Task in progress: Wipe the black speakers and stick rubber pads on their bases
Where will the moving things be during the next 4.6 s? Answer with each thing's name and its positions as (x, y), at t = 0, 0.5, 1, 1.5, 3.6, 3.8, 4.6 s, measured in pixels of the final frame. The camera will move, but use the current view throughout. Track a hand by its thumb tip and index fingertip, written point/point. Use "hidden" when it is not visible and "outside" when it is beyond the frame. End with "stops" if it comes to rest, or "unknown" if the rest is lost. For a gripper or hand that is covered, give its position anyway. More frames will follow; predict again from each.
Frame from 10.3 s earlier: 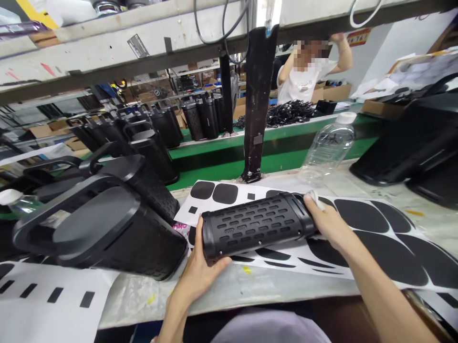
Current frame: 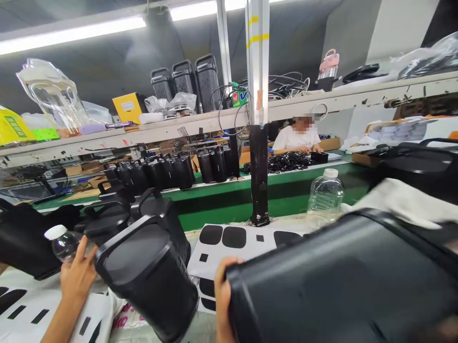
black speaker with handle: (343, 286) (322, 284) (278, 257) (222, 186) (215, 200) stops
black speaker with handle: hidden hidden hidden hidden (275, 289) (273, 284) (267, 267)
white wiping cloth: hidden hidden (340, 259) (223, 196) hidden hidden (313, 217)
left hand: (94, 246)/(102, 229) (75, 267)/(104, 248) (94, 252)/(103, 237) (233, 302)/(241, 282) unknown

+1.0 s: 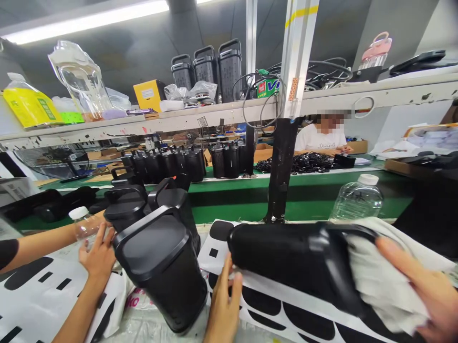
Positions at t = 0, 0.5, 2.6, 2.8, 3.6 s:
black speaker with handle: (304, 262) (239, 180) (231, 194) stops
black speaker with handle: hidden hidden (292, 293) (290, 287) (285, 269)
white wiping cloth: (386, 276) (238, 190) hidden hidden (343, 223)
left hand: (114, 231)/(122, 218) (243, 296)/(253, 279) unknown
right hand: (354, 228)/(364, 250) (232, 188)/(233, 189) (365, 230)/(353, 232) unknown

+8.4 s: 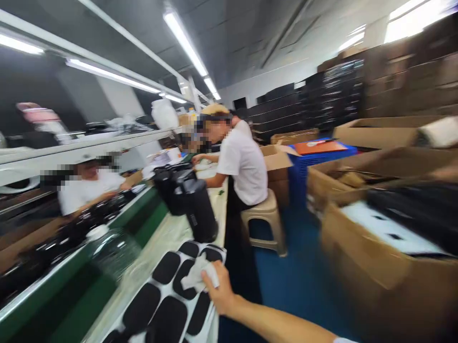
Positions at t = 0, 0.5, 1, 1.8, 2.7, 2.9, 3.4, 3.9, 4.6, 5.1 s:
white wiping cloth: (199, 274) (206, 272) (187, 291) (143, 311) (145, 304) (120, 310) outside (145, 322) outside hidden
right hand: (202, 273)/(204, 279) (204, 277)/(209, 273) (169, 326)/(181, 285) (136, 302)/(157, 314) (134, 301)/(140, 303) (116, 336)/(120, 324) outside (131, 330)/(138, 335) outside unknown

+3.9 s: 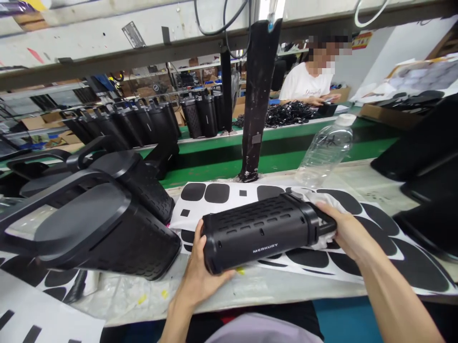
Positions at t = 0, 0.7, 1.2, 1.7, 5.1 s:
black speaker with handle: (263, 232) (250, 237) (252, 238) (253, 239) (275, 220)
white wiping cloth: (322, 212) (286, 207) (215, 254) (385, 219) (322, 195)
right hand: (314, 203)/(308, 209) (286, 224)/(281, 207) (224, 302)/(204, 274) (379, 211)/(371, 215) (318, 188)/(290, 182)

